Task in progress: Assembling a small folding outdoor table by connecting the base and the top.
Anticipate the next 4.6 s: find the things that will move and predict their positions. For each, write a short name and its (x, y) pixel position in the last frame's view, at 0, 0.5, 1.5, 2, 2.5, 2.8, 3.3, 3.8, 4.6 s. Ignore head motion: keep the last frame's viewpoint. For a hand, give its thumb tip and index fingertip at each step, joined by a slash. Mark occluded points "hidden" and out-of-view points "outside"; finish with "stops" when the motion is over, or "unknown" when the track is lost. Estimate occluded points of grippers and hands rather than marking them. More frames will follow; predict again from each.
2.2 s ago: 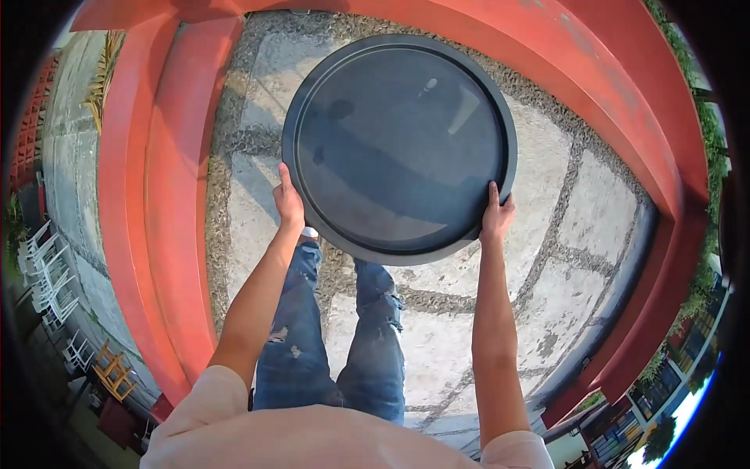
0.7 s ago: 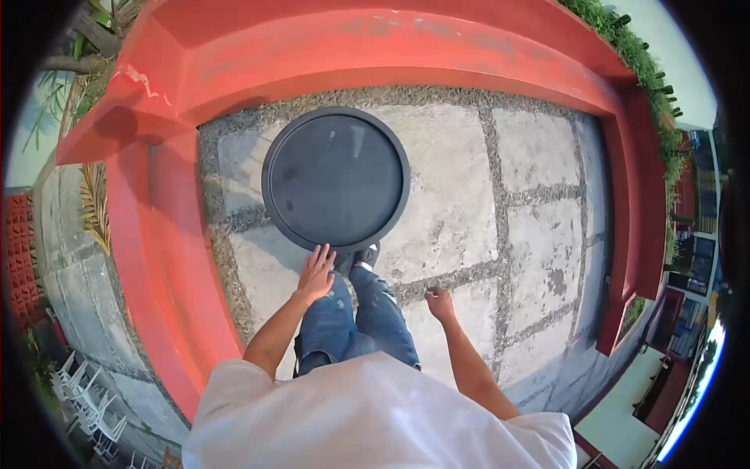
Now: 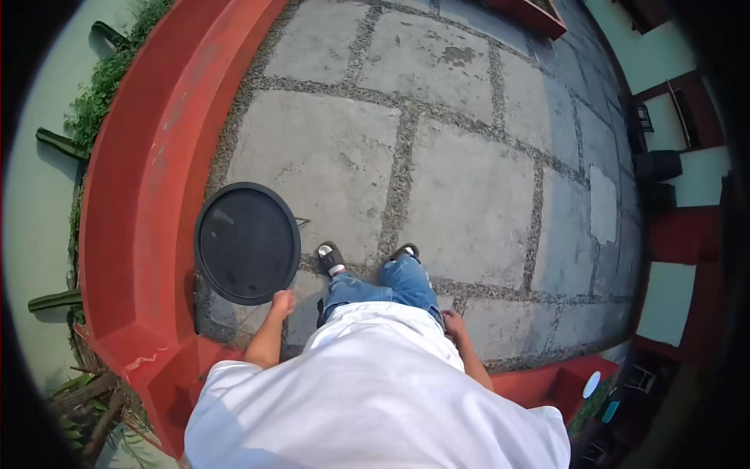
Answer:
left hand: (285, 293)/(286, 296) (419, 210)/(415, 209) (566, 162)/(562, 162) (510, 151)/(506, 152) (596, 131)/(592, 131) (614, 135)/(611, 135) (581, 120)/(577, 120) (639, 121)/(637, 121) (615, 105)/(613, 106)
right hand: (435, 310)/(435, 309) (458, 310)/(456, 312) (528, 269)/(525, 270) (588, 229)/(586, 230) (597, 208)/(594, 208) (594, 208)/(592, 209) (626, 174)/(624, 175) (626, 178)/(624, 179) (637, 137)/(635, 137)

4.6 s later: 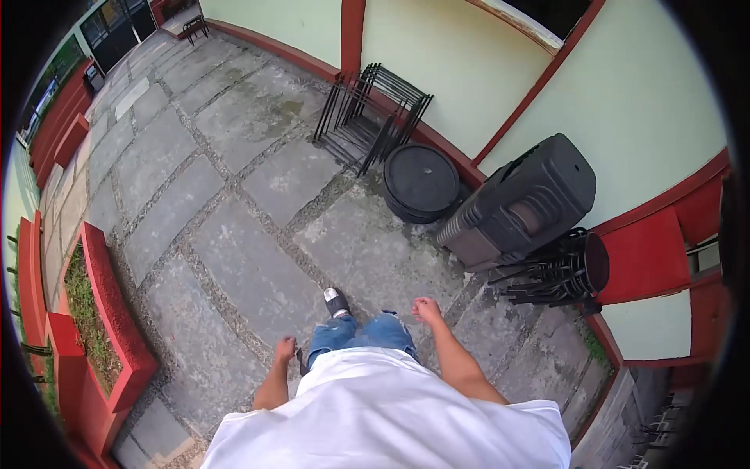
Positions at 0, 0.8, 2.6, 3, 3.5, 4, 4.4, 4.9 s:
black folding metal table base: hidden hidden (325, 129) (259, 158) (177, 235) (157, 318) (148, 375) (151, 448)
left hand: (298, 340)/(299, 342) (325, 171)/(328, 174) (309, 203)/(310, 209) (279, 146)/(290, 148) (216, 228)/(221, 234) (192, 304)/(204, 305) (170, 363)/(180, 363) (172, 451)/(178, 448)
right hand: (416, 302)/(414, 300) (389, 179)/(388, 182) (331, 131)/(330, 135) (263, 157)/(259, 161) (185, 208)/(186, 218) (155, 293)/(160, 296) (141, 347)/(145, 345) (138, 425)/(142, 421)

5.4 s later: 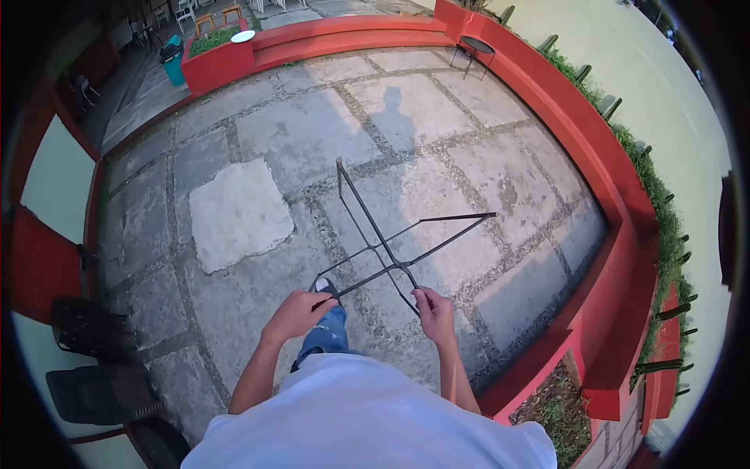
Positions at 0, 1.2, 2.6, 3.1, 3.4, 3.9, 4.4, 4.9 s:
black folding metal table base: (393, 263) (386, 77) (379, 41) (381, 48) (379, 58) stops
left hand: (334, 305)/(330, 309) (352, 73)/(347, 79) (358, 33)/(356, 36) (362, 39)/(360, 42) (361, 49)/(359, 51) (361, 54)/(359, 56) (363, 54)/(360, 56) (357, 50)/(357, 54)
right hand: (417, 293)/(414, 293) (399, 83)/(398, 88) (379, 42)/(378, 47) (379, 48)/(378, 52) (377, 59)/(376, 62) (377, 63)/(376, 66) stops

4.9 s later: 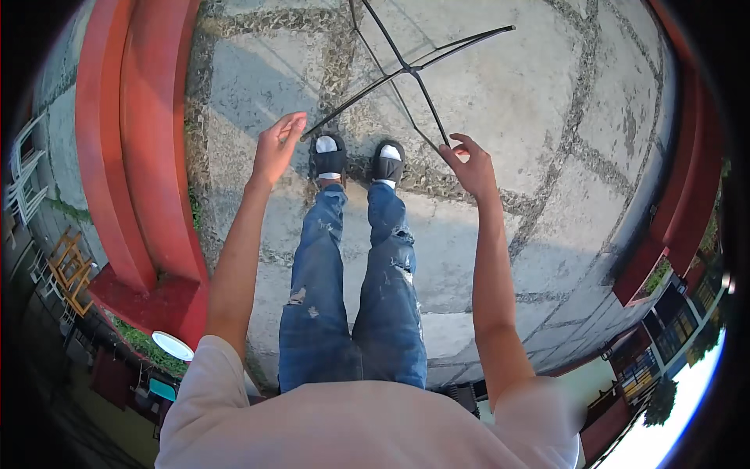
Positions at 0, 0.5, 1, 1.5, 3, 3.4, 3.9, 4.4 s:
black folding metal table base: (405, 70) (408, 65) (403, 61) (386, 58) (379, 55) stops
left hand: (308, 124)/(308, 119) (302, 135)/(311, 121) (307, 106)/(312, 116) (296, 109)/(299, 121) (293, 124)/(284, 108) (281, 122)/(279, 114) (280, 117)/(278, 111) (280, 117)/(273, 106)
right hand: (443, 147)/(454, 139) (456, 156)/(453, 155) (450, 144)/(436, 149) (442, 133)/(432, 140) (444, 148)/(460, 134) (450, 142)/(454, 135) (443, 150)/(447, 144) (446, 141)/(454, 134)

